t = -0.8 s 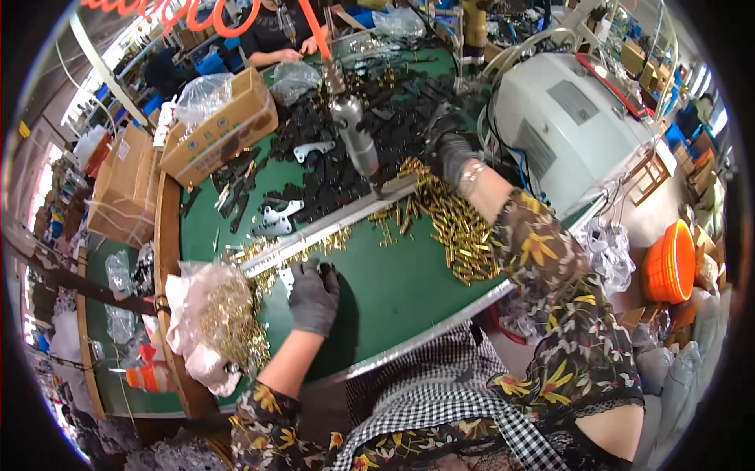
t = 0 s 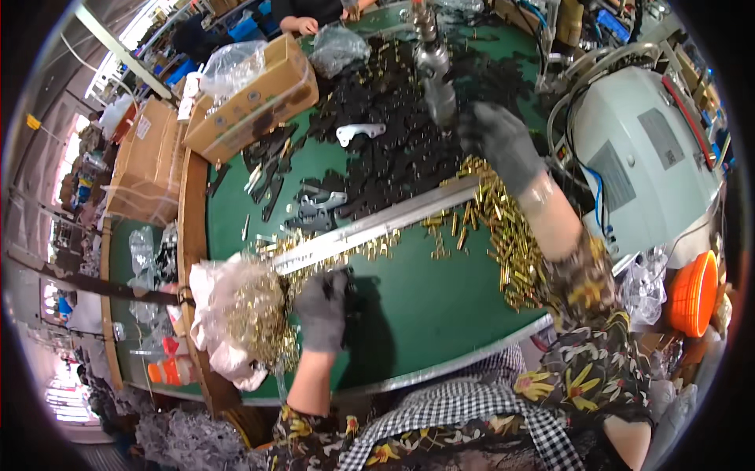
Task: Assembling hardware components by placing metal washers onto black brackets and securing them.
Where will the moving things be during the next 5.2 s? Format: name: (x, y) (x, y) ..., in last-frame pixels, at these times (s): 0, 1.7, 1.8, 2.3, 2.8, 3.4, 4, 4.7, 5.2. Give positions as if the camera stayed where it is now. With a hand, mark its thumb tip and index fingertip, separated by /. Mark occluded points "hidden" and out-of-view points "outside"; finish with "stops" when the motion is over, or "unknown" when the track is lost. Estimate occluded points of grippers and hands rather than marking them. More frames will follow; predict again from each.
bunch of black brackets: (316, 207) (316, 207) (316, 207) (320, 207) (321, 186) (334, 163) (347, 140) (336, 307) (327, 325)
left hand: (344, 277)/(338, 274) (327, 133)/(321, 119) (329, 183)/(323, 155) (342, 206)/(328, 172) (333, 195)/(319, 181) (400, 153)/(360, 130) (356, 160)/(349, 142) (360, 301)/(342, 290) (321, 317)/(333, 300)
right hand: (482, 103)/(471, 109) (487, 83)/(484, 78) (504, 156)/(503, 140) (451, 320)/(451, 313) (446, 326)/(446, 317) (443, 327)/(444, 317) (440, 329)/(440, 318) (385, 294)/(379, 278) (375, 270)/(368, 265)

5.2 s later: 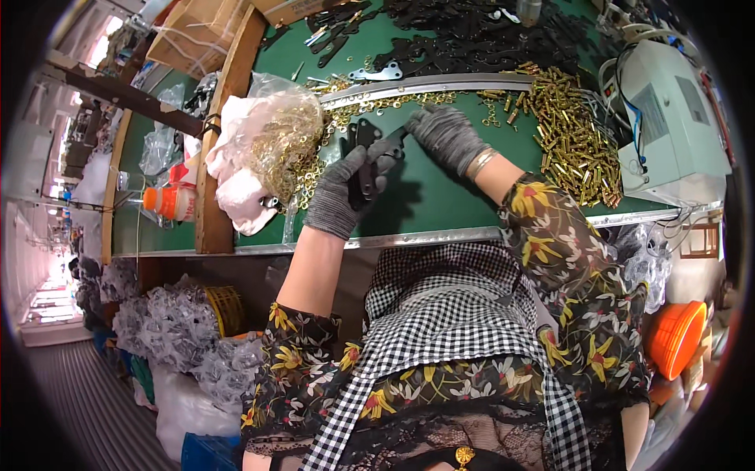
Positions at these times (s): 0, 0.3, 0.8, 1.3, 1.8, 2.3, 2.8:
bunch of black brackets: (365, 159) (404, 167) (388, 163) (416, 171) (396, 163) (404, 158) (432, 153)
flat black bracket: (390, 141) (397, 136) (407, 127) (407, 127) (407, 127) (407, 127) hidden
flat black bracket: hidden (408, 134) (441, 145) (435, 143) (427, 140) (427, 140) hidden
flat black bracket: hidden hidden hidden (426, 134) (454, 157) (445, 152) hidden
left hand: (360, 150)/(373, 146) (407, 157)/(413, 147) (383, 138)/(383, 144) (416, 137)/(424, 143) (367, 117)/(387, 123) (371, 110)/(398, 112) (436, 118)/(449, 115)
right hand: (420, 132)/(413, 127) (414, 130)/(424, 126) (428, 160)/(427, 149) (434, 125)/(435, 137) (457, 177)/(452, 159) (441, 181)/(446, 170) (483, 147)/(471, 152)

